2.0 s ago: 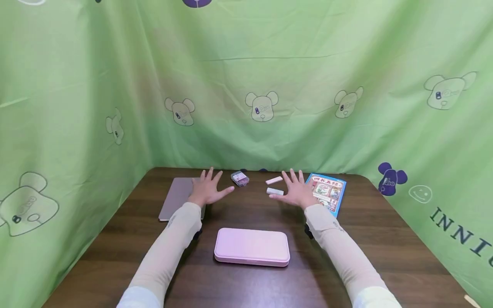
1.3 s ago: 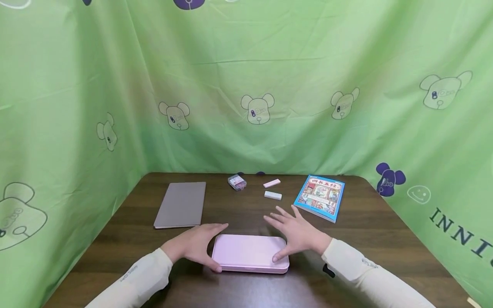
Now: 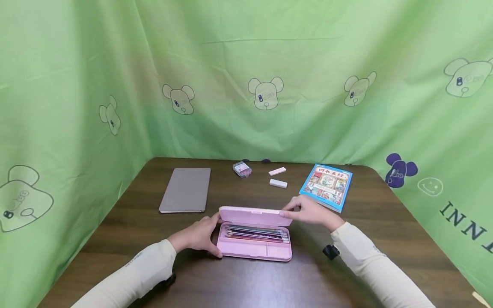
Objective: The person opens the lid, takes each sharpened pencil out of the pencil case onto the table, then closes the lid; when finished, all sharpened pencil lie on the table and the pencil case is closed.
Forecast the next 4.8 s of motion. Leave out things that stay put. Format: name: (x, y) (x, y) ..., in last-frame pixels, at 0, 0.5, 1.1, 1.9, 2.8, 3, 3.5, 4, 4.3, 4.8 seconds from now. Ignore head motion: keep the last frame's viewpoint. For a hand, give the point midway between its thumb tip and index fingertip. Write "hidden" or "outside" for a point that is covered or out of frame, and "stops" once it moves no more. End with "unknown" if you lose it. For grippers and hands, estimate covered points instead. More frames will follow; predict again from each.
black pencil: hidden hidden hidden (252, 232) (285, 213) (301, 214) (317, 219) (317, 223) (334, 224) (334, 224)
right hand: (285, 218) (284, 203) (287, 206) (284, 242) (316, 221) (330, 222) (349, 227) (346, 229) (344, 223) (324, 223)

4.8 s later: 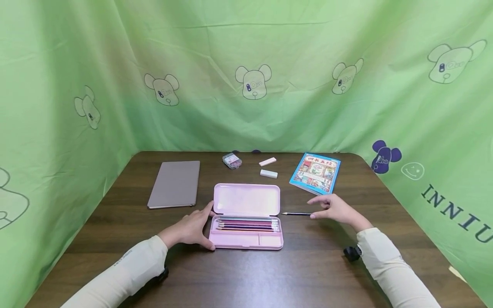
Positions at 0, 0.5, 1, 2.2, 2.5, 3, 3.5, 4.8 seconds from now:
light blue pencil: hidden hidden (246, 218) (247, 224) (247, 225) (251, 222) (266, 216) (307, 212)
right hand: (314, 212) (292, 217) (275, 223) (275, 230) (275, 230) (279, 223) (296, 217) (336, 220)

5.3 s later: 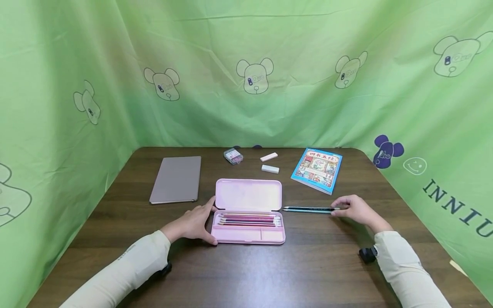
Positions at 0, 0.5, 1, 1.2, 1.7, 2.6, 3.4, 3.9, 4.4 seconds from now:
right hand: (336, 213) (327, 211) (313, 212) (308, 213) (300, 216) (290, 218) (283, 219) (280, 224) (280, 225)

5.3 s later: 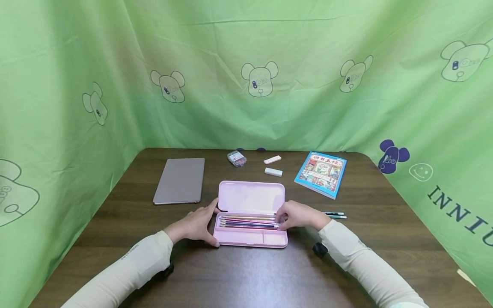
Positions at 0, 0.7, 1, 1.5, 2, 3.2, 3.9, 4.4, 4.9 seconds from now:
dark blue pencil: (253, 222) (262, 219) (272, 218) (290, 212) (310, 214) (315, 217) (334, 219) stops
right hand: (280, 229) (290, 221) (300, 216) (319, 214) (345, 217) (348, 220) (323, 213) (306, 213) (288, 216)

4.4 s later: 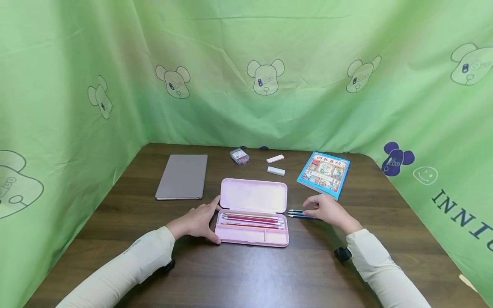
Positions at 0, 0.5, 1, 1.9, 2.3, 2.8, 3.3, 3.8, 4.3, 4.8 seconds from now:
pink pencil: hidden hidden (253, 218) (253, 221) (254, 221) (262, 215) (277, 214) (291, 214) (308, 218) (319, 219)
right hand: (308, 213) (290, 215) (282, 223) (282, 228) (282, 228) (288, 218) (306, 217) (320, 219) (338, 223) (351, 225)

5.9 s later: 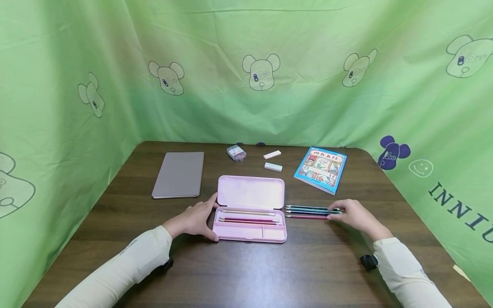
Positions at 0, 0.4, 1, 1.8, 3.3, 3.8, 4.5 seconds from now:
red pencil: (250, 221) (250, 221) (250, 221) (250, 221) (277, 207) (291, 207) (316, 215)
right hand: (332, 217) (317, 215) (292, 215) (279, 224) (306, 209) (322, 211) (349, 219)

